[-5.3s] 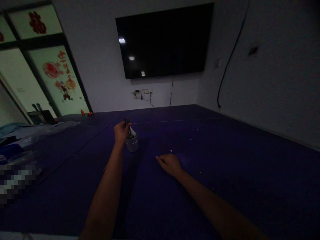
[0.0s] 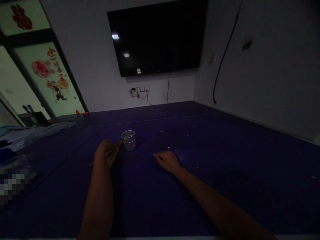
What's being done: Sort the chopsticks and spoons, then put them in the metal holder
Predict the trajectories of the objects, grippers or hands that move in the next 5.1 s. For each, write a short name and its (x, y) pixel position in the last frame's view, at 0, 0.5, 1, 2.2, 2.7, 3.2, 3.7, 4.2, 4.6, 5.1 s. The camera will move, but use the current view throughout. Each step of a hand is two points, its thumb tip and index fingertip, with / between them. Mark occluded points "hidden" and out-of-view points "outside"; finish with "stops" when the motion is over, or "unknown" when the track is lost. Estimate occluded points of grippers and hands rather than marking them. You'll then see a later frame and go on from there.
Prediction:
bundle of wooden chopsticks: (114, 154) (115, 153) (116, 152) hidden (136, 137) (152, 160) stops
right hand: (154, 155)/(158, 162) (154, 155)/(158, 162) (154, 155)/(158, 162) (153, 155)/(158, 162) (162, 146)/(160, 151) (156, 155)/(150, 153) (158, 160)/(152, 160) (156, 161)/(151, 162) (157, 161)/(149, 159) (157, 160)/(149, 158)

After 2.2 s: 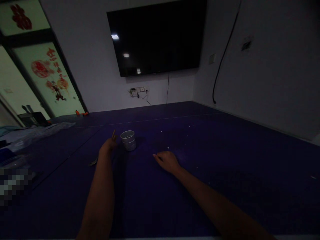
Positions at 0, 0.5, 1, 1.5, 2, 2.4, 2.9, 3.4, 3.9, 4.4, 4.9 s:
bundle of wooden chopsticks: hidden (136, 138) (152, 161) (155, 162) (153, 161) stops
right hand: (154, 155)/(158, 162) (162, 146)/(160, 152) (156, 155)/(151, 153) (158, 160)/(152, 160) (157, 162)/(151, 162) (157, 161)/(149, 160) (158, 161)/(149, 158) (157, 161)/(150, 161) (156, 161)/(151, 161) (157, 161)/(150, 159) (156, 160)/(151, 155)

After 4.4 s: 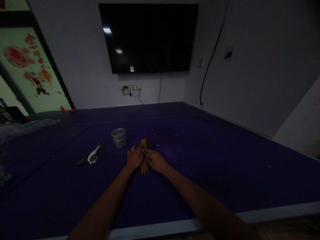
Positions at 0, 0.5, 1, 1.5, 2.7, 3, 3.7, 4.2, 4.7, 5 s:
left hand: (143, 150)/(144, 145) (142, 152)/(143, 150) (142, 152)/(142, 151) (142, 151)/(143, 150) (142, 151)/(143, 149) (141, 150)/(142, 148) (142, 151)/(142, 149) (143, 147)/(142, 149) (141, 148)/(141, 152) (138, 148)/(137, 152)
right hand: (147, 158)/(141, 157) (146, 157)/(141, 152) (146, 157)/(142, 151) (146, 157)/(142, 151) (146, 156)/(143, 149) (147, 157)/(143, 151) (148, 156)/(149, 157) (151, 154)/(151, 157) (142, 156)/(143, 161) (145, 153)/(143, 153)

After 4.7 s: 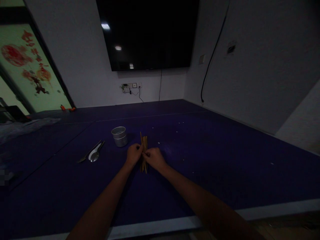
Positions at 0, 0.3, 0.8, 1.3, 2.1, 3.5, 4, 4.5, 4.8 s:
left hand: (141, 145)/(142, 150) (139, 146)/(138, 150) (143, 147)/(140, 152) (142, 150)/(140, 153) (142, 149)/(139, 152) (141, 149)/(139, 151) (141, 149)/(139, 152) (141, 149)/(139, 152) (133, 141)/(132, 144)
right hand: (143, 153)/(145, 159) (146, 151)/(144, 151) (146, 155)/(140, 154) (147, 156)/(140, 157) (146, 156)/(141, 150) (147, 156)/(141, 153) (147, 157)/(142, 155) (147, 157)/(141, 153) (147, 154)/(141, 151)

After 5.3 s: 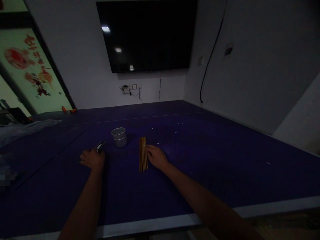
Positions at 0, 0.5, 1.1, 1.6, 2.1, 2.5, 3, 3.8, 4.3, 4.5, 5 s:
short metal spoon: (99, 148) (98, 149) (132, 132) (146, 138) (151, 149) stops
white soup spoon: (94, 153) (94, 153) (94, 153) (94, 153) (94, 153) (98, 149) (97, 149) (107, 134) (151, 140) (153, 140) (157, 148)
left hand: (101, 152)/(96, 152) (98, 153)/(97, 151) (134, 142)/(129, 135) (147, 148)/(145, 141) (110, 142)/(110, 141) (102, 150)/(98, 147) (100, 154)/(96, 150) (111, 141)/(107, 134) (148, 152)/(150, 143) (146, 150)/(147, 142) (91, 150)/(83, 149)
right hand: (147, 152)/(141, 149) (148, 153)/(141, 150) (143, 153)/(140, 145) (148, 147)/(144, 144) (153, 151)/(148, 150) (153, 152)/(149, 154) (153, 152)/(150, 153) (150, 148)/(149, 148) (148, 145)/(145, 146) (154, 139)/(151, 143) (157, 144)/(156, 151)

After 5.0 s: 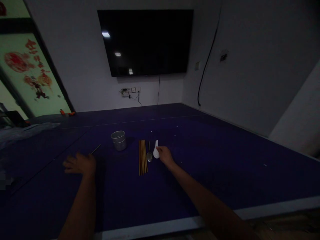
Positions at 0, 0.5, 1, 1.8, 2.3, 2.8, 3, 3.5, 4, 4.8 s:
long thin metal utensil: (93, 151) (92, 154) (92, 154) (90, 153) (84, 146) (156, 139) (157, 140) (164, 136) (162, 141) (162, 142)
left hand: (90, 153)/(82, 152) (91, 161)/(86, 160) (89, 162)/(84, 160) (84, 157)/(85, 157) (85, 149)/(77, 148) (149, 155)/(149, 148) (149, 155)/(149, 148) (148, 154)/(147, 149) (141, 153)/(142, 153) (143, 154)/(143, 154)
right hand: (156, 147)/(155, 154) (156, 148)/(155, 152) (155, 149)/(155, 153) (156, 150)/(157, 153) (156, 146)/(155, 144) (150, 147)/(145, 145) (151, 147)/(145, 146) (162, 139)/(157, 143) (162, 146)/(159, 149) (162, 147)/(160, 149)

